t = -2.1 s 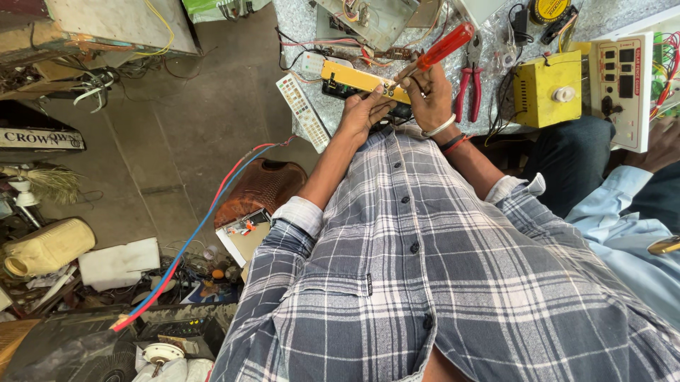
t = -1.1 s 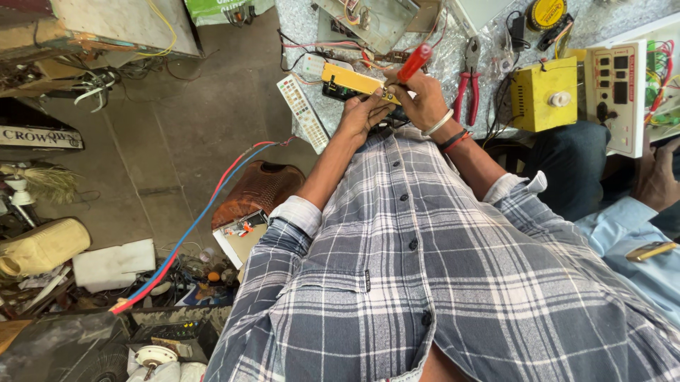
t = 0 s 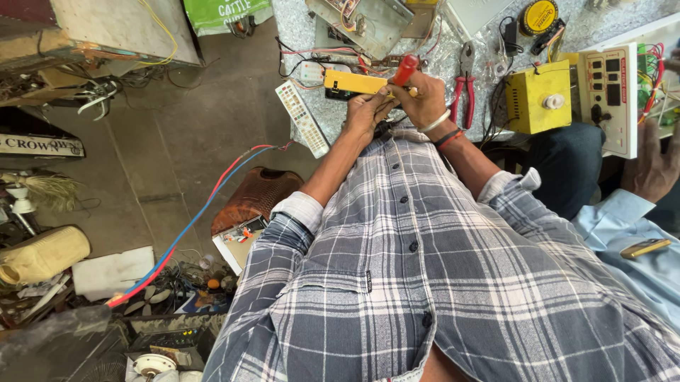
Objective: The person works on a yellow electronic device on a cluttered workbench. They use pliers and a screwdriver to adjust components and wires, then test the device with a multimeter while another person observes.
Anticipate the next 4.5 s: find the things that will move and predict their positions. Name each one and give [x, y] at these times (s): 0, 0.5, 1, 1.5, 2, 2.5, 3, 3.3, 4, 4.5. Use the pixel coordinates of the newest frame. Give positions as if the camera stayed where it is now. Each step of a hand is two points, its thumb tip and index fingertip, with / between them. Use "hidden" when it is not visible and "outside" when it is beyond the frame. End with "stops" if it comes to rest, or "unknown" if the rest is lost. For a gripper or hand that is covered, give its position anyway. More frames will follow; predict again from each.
right hand: [389, 88]/[394, 80] [390, 87]/[396, 78] [391, 91]/[390, 83] [386, 92]/[386, 78] [386, 88]/[389, 77] [387, 94]/[392, 78] [399, 84]/[408, 39] [393, 85]/[393, 53] [394, 88]/[384, 58] [398, 88]/[387, 67]

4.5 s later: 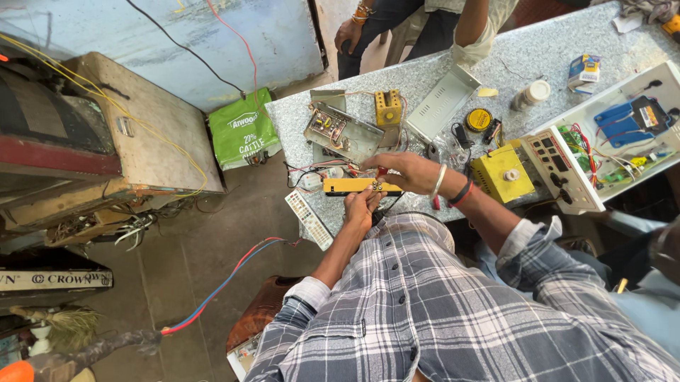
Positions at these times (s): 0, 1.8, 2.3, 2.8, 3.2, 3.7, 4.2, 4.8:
yellow set-top box: [361, 186] [299, 203] [324, 203] [338, 193] [337, 197] [337, 198] [330, 208] [333, 209]
red-handled screwdriver: [381, 172] [400, 164] stops
left hand: [372, 179]/[377, 177] [304, 204]/[307, 207] [330, 200]/[331, 202] [345, 191]/[348, 191] [343, 193]/[344, 194] [345, 194]/[348, 194] [334, 205]/[336, 205] [339, 205]/[341, 207]
right hand: [380, 179]/[366, 163] [364, 174]/[360, 170] [354, 187]/[354, 176] [364, 180]/[361, 172] [366, 182]/[367, 179] [365, 199]/[364, 194] [376, 180]/[374, 177] [363, 186]/[365, 185]

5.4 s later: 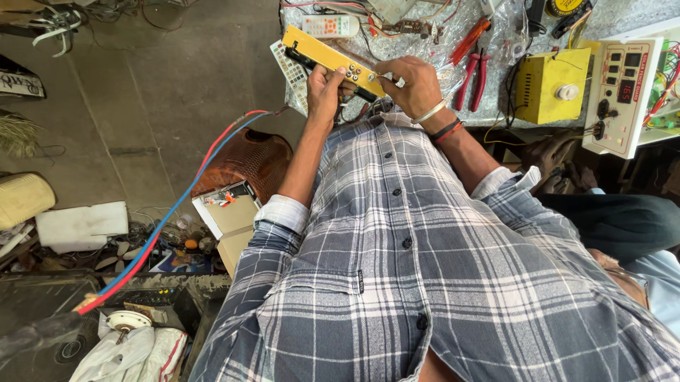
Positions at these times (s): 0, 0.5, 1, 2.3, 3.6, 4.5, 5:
right hand: [377, 77]/[376, 68] [370, 83]/[371, 74] [363, 83]/[369, 68] [366, 82]/[368, 71] stops

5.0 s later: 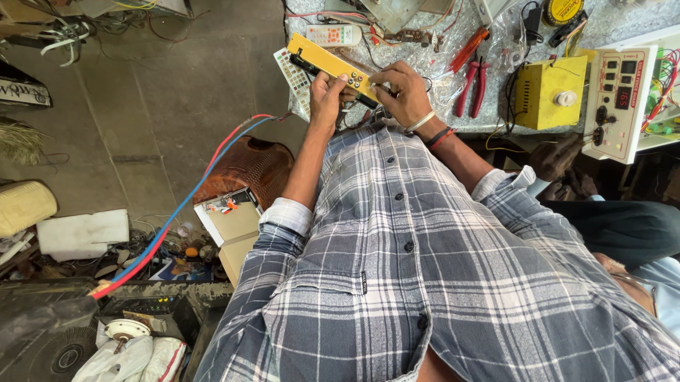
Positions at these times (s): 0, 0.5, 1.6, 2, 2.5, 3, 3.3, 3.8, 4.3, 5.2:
yellow set-top box: [337, 71] [338, 71] [337, 68] [333, 66] [332, 66] [336, 61] [336, 54] stops
left hand: [348, 65]/[349, 67] [349, 63]/[349, 67] [348, 60]/[349, 63] [343, 59]/[343, 58] [339, 62]/[340, 60] [353, 63]/[353, 65] [353, 57]/[354, 58] [349, 50]/[353, 49] [354, 50]/[357, 49] [347, 51]/[349, 50]
right hand: [373, 91]/[373, 80] [377, 94]/[375, 77] [398, 61]/[375, 66] [380, 72]/[376, 69] [364, 80]/[375, 71] [372, 77]/[385, 69] [379, 77]/[386, 64] [378, 74]/[385, 58] stops

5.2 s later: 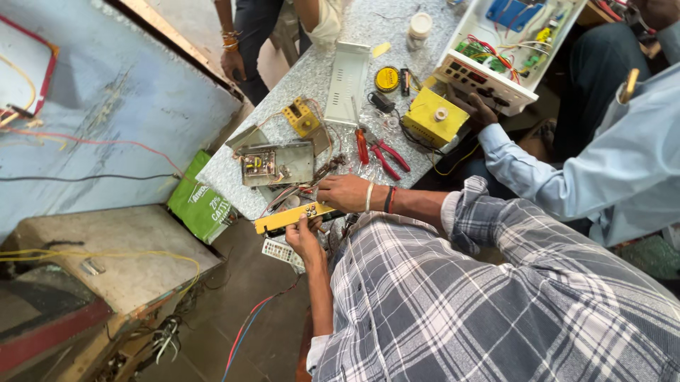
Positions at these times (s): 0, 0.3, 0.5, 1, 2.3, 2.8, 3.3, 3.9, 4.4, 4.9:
yellow set-top box: [293, 219] [290, 218] [292, 216] [294, 217] [303, 208] [300, 202] [288, 192] [279, 193] [269, 192] [271, 192]
left hand: [301, 211]/[302, 209] [300, 212]/[301, 211] [301, 210]/[304, 210] [304, 211]/[307, 209] [323, 204]/[323, 209] [320, 197]/[320, 202] [307, 186]/[302, 189] [302, 182]/[295, 184] [294, 179]/[282, 182] [294, 178]/[282, 180]
right hand: [327, 207]/[321, 198] [323, 209]/[320, 196] [322, 206]/[323, 193] [328, 207]/[328, 192] [343, 207]/[345, 199] [337, 196]/[342, 190] [324, 190]/[328, 182] [319, 179]/[313, 172] [307, 179]/[303, 171] [305, 173]/[305, 165]

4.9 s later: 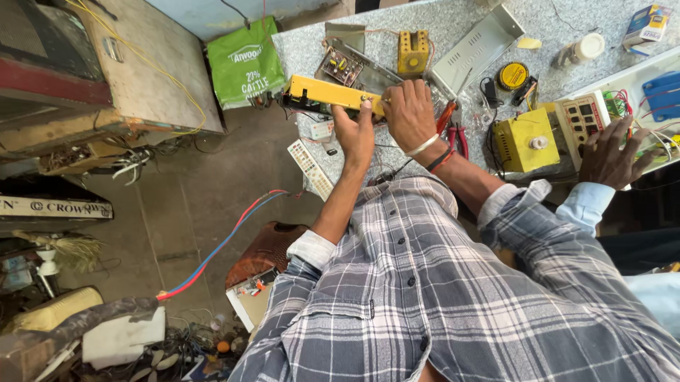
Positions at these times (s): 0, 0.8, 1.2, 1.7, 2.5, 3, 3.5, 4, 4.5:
yellow set-top box: [335, 99] [335, 110] [337, 109] [342, 112] [343, 111] [345, 112] [338, 113] [346, 115] [344, 118]
left hand: [367, 102]/[352, 95] [366, 111]/[352, 108] [368, 109]/[350, 104] [371, 110]/[357, 108] [373, 114]/[359, 111] [372, 117]/[359, 114] [367, 116]/[354, 115] [371, 118]/[356, 114] [378, 127]/[364, 125]
right hand: [382, 105]/[389, 97] [384, 118]/[384, 109] [386, 117]/[387, 108] [384, 118]/[388, 111] [389, 124]/[390, 116] [390, 130]/[388, 123] [379, 126]/[383, 117] [386, 131]/[386, 122] [386, 138]/[388, 131]

